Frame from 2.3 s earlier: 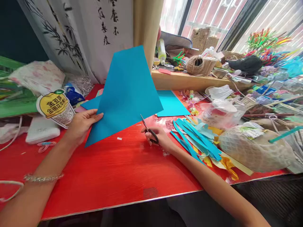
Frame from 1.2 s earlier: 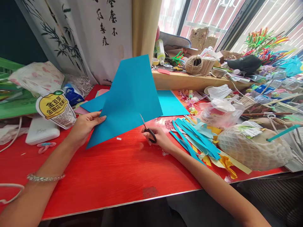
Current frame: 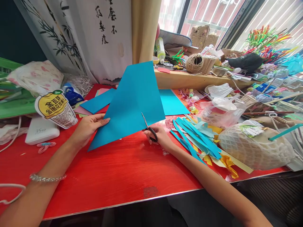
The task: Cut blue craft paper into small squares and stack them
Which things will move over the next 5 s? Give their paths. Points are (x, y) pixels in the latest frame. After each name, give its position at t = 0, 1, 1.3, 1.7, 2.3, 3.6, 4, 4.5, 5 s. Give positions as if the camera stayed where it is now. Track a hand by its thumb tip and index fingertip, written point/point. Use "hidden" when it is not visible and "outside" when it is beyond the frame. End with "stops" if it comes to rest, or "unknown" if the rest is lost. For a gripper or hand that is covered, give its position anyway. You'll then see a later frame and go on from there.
large blue paper sheet: (131, 107) (131, 113) (131, 117) (129, 112) (129, 115) (134, 122) stops
left hand: (112, 121)/(111, 113) (114, 123)/(116, 117) (115, 123)/(116, 118) (112, 120)/(112, 114) (112, 120)/(113, 115) (119, 126)/(123, 123) stops
right hand: (145, 131)/(148, 137) (145, 130)/(149, 137) (147, 129)/(149, 135) (146, 127)/(148, 139) (147, 127)/(151, 140) (148, 127)/(152, 136) (148, 128)/(152, 135) (148, 129)/(154, 135) (148, 128)/(152, 136)

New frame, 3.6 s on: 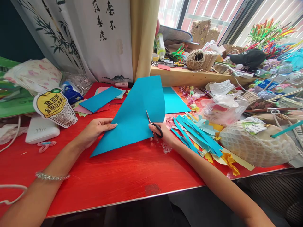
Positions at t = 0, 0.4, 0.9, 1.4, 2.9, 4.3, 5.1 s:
large blue paper sheet: (134, 120) (133, 119) (133, 119) (134, 119) (124, 138) (124, 140) (123, 140)
black-handled scissors: (152, 125) (152, 125) (152, 125) (152, 125) (146, 132) stops
left hand: (120, 125)/(123, 121) (119, 125)/(123, 123) (119, 126)/(122, 121) (120, 125)/(123, 121) (126, 125)/(126, 123) stops
right hand: (149, 125)/(153, 134) (148, 126)/(153, 134) (148, 127)/(155, 133) (148, 126)/(152, 134) (142, 135)/(152, 141) (141, 137)/(149, 141) (141, 138)/(144, 142)

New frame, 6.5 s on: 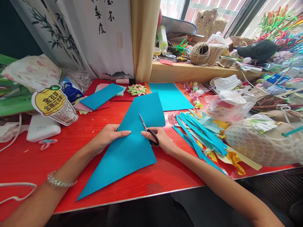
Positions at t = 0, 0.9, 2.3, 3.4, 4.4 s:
large blue paper sheet: (126, 151) (128, 153) (128, 163) (128, 172) (127, 172)
black-handled scissors: (147, 131) (147, 131) (146, 134) (142, 137) (142, 138)
right hand: (142, 133)/(150, 139) (142, 134)/(150, 139) (140, 139)/(149, 141) (137, 143)/(144, 146) (136, 143)/(144, 147)

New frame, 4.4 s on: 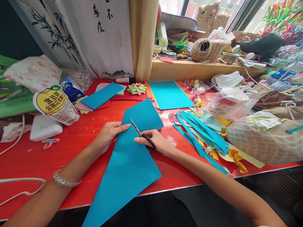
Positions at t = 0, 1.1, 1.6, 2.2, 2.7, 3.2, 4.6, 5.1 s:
large blue paper sheet: (128, 170) (127, 181) (128, 181) (128, 185) (130, 183) (131, 183) (132, 182) (117, 162)
black-handled scissors: (142, 136) (142, 135) (143, 135) (143, 134) (144, 135) (143, 135) (141, 135) (172, 108)
left hand: (131, 126)/(135, 129) (136, 131)/(140, 134) (136, 131)/(139, 136) (137, 134)/(140, 139) (138, 132)/(140, 137) (135, 128)/(141, 133) (133, 127)/(130, 138) (118, 121)/(116, 119)
right hand: (136, 142)/(144, 145) (136, 140)/(140, 143) (136, 139)/(140, 142) (135, 139)/(139, 141) (136, 139)/(137, 142) (136, 141)/(141, 143) (136, 140)/(142, 144) (168, 104)/(160, 109)

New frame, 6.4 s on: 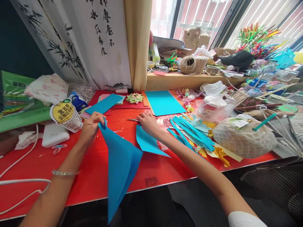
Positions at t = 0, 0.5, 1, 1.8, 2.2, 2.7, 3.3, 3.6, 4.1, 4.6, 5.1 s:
large blue paper sheet: (121, 164) (95, 158) (126, 125) (140, 172) (141, 172) (138, 159) (139, 153) (140, 161) (140, 173) (129, 146) (141, 123)
left hand: (104, 124)/(103, 126) (96, 121)/(95, 120) (97, 123)/(105, 125) (134, 191)/(140, 169) (132, 209)/(141, 179) (125, 160)/(124, 155) (137, 141)/(134, 136) (153, 145)/(147, 143) (152, 156)/(145, 150) (134, 132)/(129, 133) (127, 116)/(123, 110)
right hand: (140, 121)/(137, 121) (111, 198)/(117, 143) (149, 142)/(141, 136) (159, 158)/(150, 155) (154, 169)/(146, 157) (165, 155)/(162, 157) (161, 142)/(161, 138) (166, 142)/(166, 131) (160, 144)/(161, 136) (145, 127)/(143, 127) (162, 114)/(159, 111)

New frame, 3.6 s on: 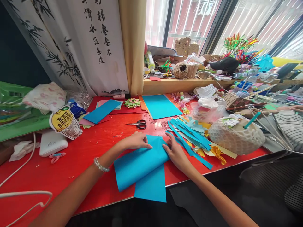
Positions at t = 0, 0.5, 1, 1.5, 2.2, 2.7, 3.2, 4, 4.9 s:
large blue paper sheet: (141, 164) (142, 176) (130, 149) (140, 126) (140, 125) (141, 125) (140, 126) (139, 126) (140, 132)
left hand: (153, 147)/(147, 146) (152, 158)/(145, 153) (134, 135)/(129, 137) (126, 120)/(122, 114) (124, 119)/(124, 118) (125, 119)/(124, 119) (123, 119)/(122, 120) (123, 119)/(122, 120) (127, 125)/(124, 129)
right hand: (165, 144)/(165, 133) (159, 146)/(160, 138) (145, 130)/(143, 130) (160, 117)/(157, 114) (161, 117)/(158, 117) (161, 117)/(159, 118) (161, 117)/(158, 119) (161, 118)/(157, 118) (158, 122)/(158, 126)

